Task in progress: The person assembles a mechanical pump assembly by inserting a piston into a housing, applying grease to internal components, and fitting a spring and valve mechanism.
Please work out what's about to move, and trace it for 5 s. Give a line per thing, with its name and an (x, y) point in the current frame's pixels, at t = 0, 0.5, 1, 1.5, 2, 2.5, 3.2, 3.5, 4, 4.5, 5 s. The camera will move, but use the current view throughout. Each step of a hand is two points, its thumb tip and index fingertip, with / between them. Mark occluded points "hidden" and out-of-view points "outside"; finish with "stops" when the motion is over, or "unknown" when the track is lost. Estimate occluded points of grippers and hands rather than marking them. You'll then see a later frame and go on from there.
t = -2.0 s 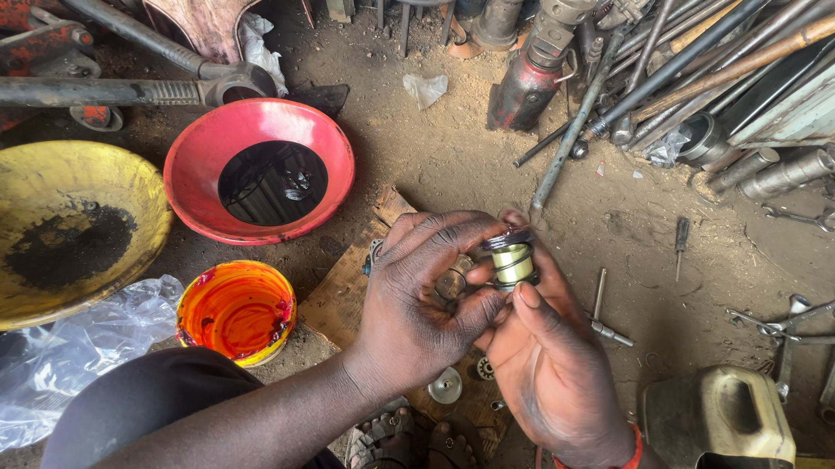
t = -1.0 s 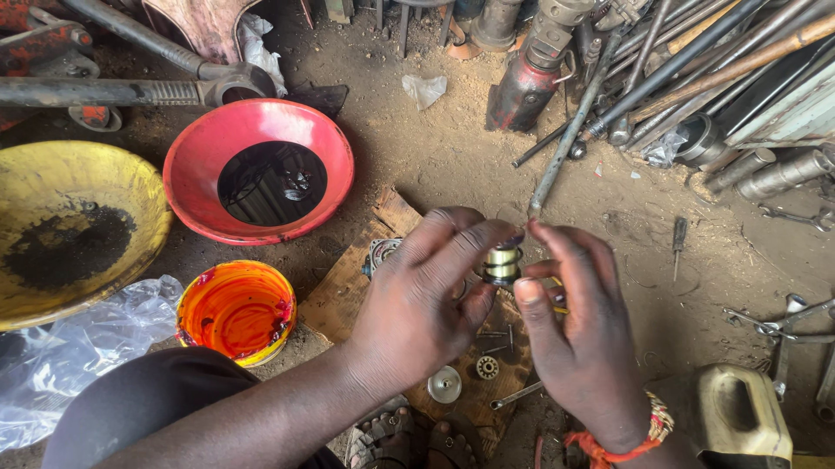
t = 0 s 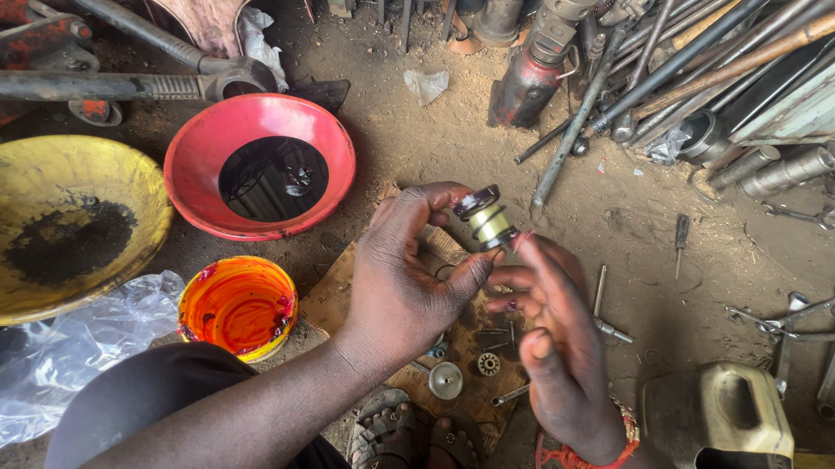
brass spool piston with black seals: (487, 219) (498, 247) (501, 266) (495, 261) (494, 260) (495, 261) (491, 267) (485, 254) (484, 252) (490, 264) (464, 225)
left hand: (491, 265)/(466, 199) (511, 281)/(509, 228) (514, 299)/(517, 250) (506, 296)/(508, 247) (505, 298)/(506, 249) (505, 298)/(502, 248) (505, 303)/(504, 250) (498, 289)/(495, 242) (495, 290)/(496, 246) (499, 300)/(497, 248) (476, 257)/(477, 219)
right hand: (546, 332)/(535, 235) (554, 329)/(535, 234) (563, 342)/(516, 250) (529, 357)/(516, 271) (556, 291)/(568, 280) (578, 340)/(530, 259) (527, 347)/(519, 252) (527, 350)/(513, 255) (537, 344)/(519, 257) (531, 335)/(515, 241) (489, 349)/(481, 312)

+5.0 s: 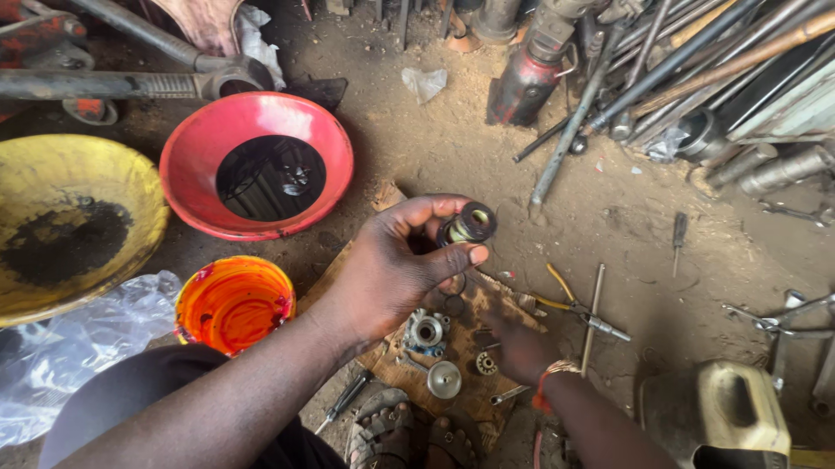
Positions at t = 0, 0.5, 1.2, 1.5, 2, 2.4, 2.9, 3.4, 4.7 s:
brass spool piston with black seals: (468, 225) (459, 232) (430, 211) (450, 238) (454, 241) (459, 245) (456, 239) (271, 72) (232, 87)
white plastic valve piston: (485, 363) (475, 328) (461, 282) (446, 337) (434, 331) (436, 338) (441, 330) (257, 158) (71, 147)
left hand: (481, 257)/(482, 219) (469, 258)/(468, 229) (448, 220)/(441, 213) (466, 241)/(465, 237) (469, 250)/(471, 248) (474, 257)/(475, 251) (468, 249)/(469, 244) (292, 77)/(296, 76) (252, 93)/(256, 82)
right hand: (493, 348)/(484, 311) (490, 372)/(468, 336) (472, 306)/(520, 216) (448, 364)/(537, 269) (442, 398)/(456, 317) (471, 399)/(468, 316) (458, 426)/(458, 360) (363, 388)/(356, 353) (277, 316)/(245, 296)

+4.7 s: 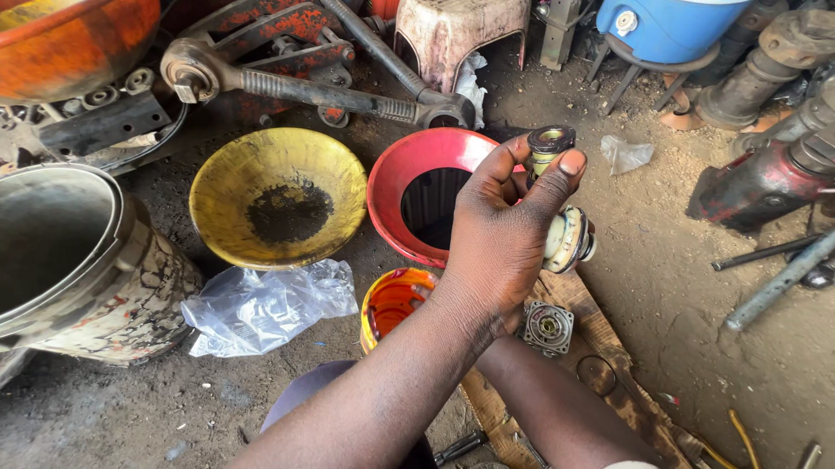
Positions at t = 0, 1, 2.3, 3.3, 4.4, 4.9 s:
brass spool piston with black seals: (549, 149) (761, 326) (769, 381) (771, 396) (795, 432) (783, 427)
white plastic valve piston: (568, 240) (741, 430) outside outside outside outside
left hand: (578, 162)/(567, 147) (796, 353)/(772, 322) (807, 420)/(772, 381) (810, 432)/(781, 404) outside/(797, 435) (829, 467)/(788, 435)
right hand: (428, 336)/(407, 307) outside outside outside outside outside

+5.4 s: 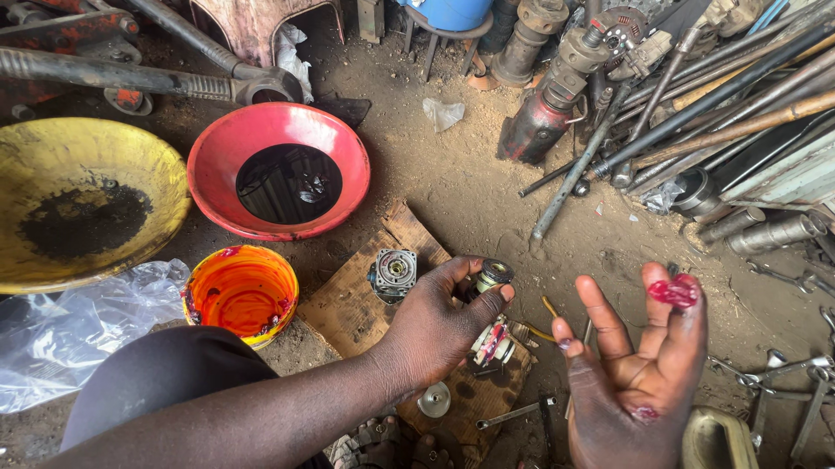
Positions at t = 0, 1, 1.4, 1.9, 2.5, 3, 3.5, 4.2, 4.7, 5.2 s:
brass spool piston with black seals: (492, 278) (503, 282) (508, 278) (503, 266) (484, 250) (491, 267) (499, 269) (496, 274) (496, 262) (482, 254)
white plastic valve piston: (493, 344) (503, 353) (506, 353) (500, 342) (493, 321) (496, 335) (502, 341) (503, 343) (485, 351) (485, 346)
left hand: (513, 294)/(501, 282) (520, 304)/(510, 280) (521, 304)/(513, 275) (516, 289)/(510, 262) (501, 264)/(492, 251) (508, 286)/(490, 262) (519, 293)/(500, 253) (510, 290)/(498, 273) (512, 285)/(499, 249) (500, 272)/(491, 250)
right hand: (573, 352)/(685, 286) (501, 415)/(519, 348) (571, 386)/(537, 326) (537, 386)/(532, 311) (543, 351)/(546, 335) (500, 363)/(510, 345) (546, 333)/(524, 334) (509, 366)/(524, 328) (512, 356)/(490, 347) (500, 376)/(505, 339)

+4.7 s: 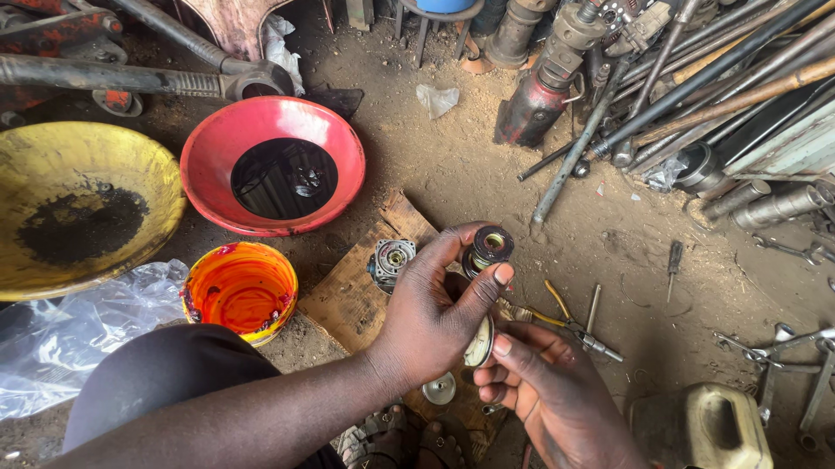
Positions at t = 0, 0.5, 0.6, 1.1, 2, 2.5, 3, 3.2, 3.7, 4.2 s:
brass spool piston with black seals: (488, 249) (474, 241) (474, 242) (495, 254) (469, 244) (466, 246) (464, 245) (464, 247) (478, 252) (473, 256)
white plastic valve piston: (480, 340) (480, 335) (477, 336) (476, 350) (465, 331) (467, 334) (469, 331) (469, 331) (477, 343) (474, 342)
left hand: (505, 272)/(491, 235) (492, 259)/(483, 238) (491, 260)/(484, 240) (501, 272)/(506, 254) (478, 248)/(485, 245) (475, 250)/(480, 247) (471, 247)/(481, 246) (473, 248)/(480, 248) (487, 259)/(494, 254) (481, 257)/(492, 258)
right hand: (509, 343)/(487, 335) (497, 365)/(502, 327) (495, 365)/(501, 328) (551, 346)/(532, 323) (480, 380)/(475, 345) (494, 356)/(519, 332) (465, 367)/(513, 333) (466, 370)/(518, 339) (473, 371)/(507, 313) (458, 374)/(521, 312)

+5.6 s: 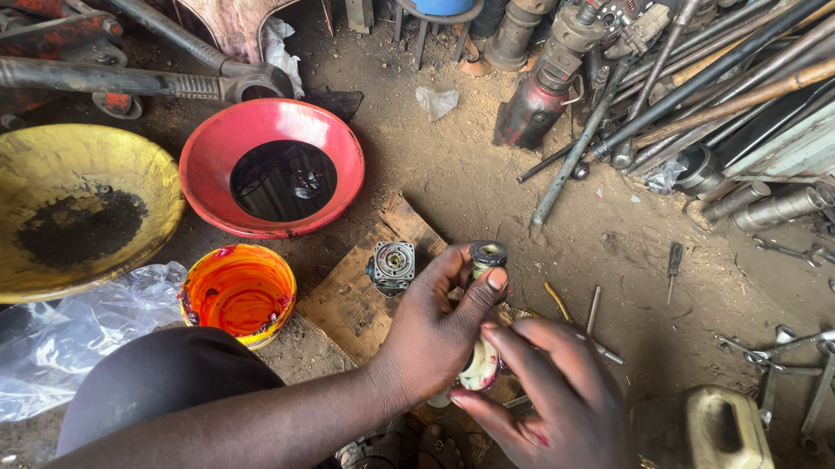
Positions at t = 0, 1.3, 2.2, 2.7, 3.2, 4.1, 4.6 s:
brass spool piston with black seals: (487, 259) (511, 322) (515, 302) (530, 279) (510, 270) (509, 291) (522, 291)
white plastic valve piston: (480, 362) (568, 309) (588, 296) (584, 293) (586, 292) (548, 308) (553, 308)
left hand: (497, 276)/(497, 259) (530, 355)/(527, 307) (513, 308)/(526, 271) (504, 272)/(525, 242) (498, 271)/(512, 254) (514, 302)/(513, 272) (532, 327)/(526, 248)
right hand: (463, 401)/(492, 331) (572, 342)/(567, 281) (593, 329)/(587, 274) (591, 319)/(584, 274) (596, 316)/(585, 285) (523, 340)/(565, 286) (547, 343)/(565, 284)

